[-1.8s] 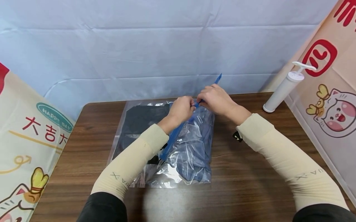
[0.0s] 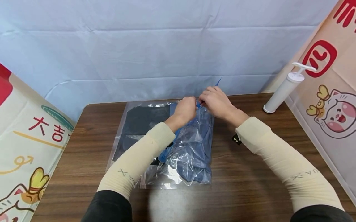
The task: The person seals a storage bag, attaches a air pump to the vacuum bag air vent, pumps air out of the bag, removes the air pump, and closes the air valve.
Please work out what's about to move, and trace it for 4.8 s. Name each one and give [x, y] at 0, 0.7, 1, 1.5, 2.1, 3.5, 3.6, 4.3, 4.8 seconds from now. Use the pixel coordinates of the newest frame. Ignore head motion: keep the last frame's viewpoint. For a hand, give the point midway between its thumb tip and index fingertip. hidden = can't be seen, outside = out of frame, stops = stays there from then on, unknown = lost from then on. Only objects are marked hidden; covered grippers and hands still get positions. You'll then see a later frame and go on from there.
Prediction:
right hand: [206, 103] [211, 101] [211, 100] [212, 100] [214, 99] [223, 93] [224, 93] [227, 90] [228, 89]

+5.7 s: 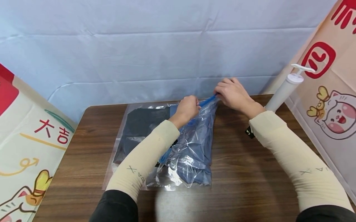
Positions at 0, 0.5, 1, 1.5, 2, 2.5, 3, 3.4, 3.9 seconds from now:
left hand: [203, 108] [204, 108] [203, 109] [204, 108] [204, 107] [194, 115] [190, 119] [189, 119] unknown
right hand: [220, 95] [218, 97] [214, 100] [213, 102] [210, 103] stops

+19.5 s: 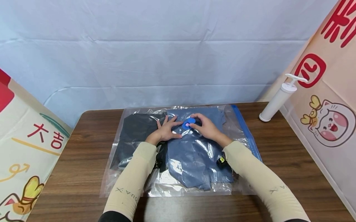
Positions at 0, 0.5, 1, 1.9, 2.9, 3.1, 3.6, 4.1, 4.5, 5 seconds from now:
blue valve cap: [191, 121] [205, 119] [233, 122] [274, 136] [274, 138] [274, 138] [274, 138] [274, 138] [274, 138] hidden
right hand: [194, 121] [207, 120] [235, 122] [277, 134] [277, 138] [279, 134] [283, 115] [290, 96] [284, 92] [277, 92]

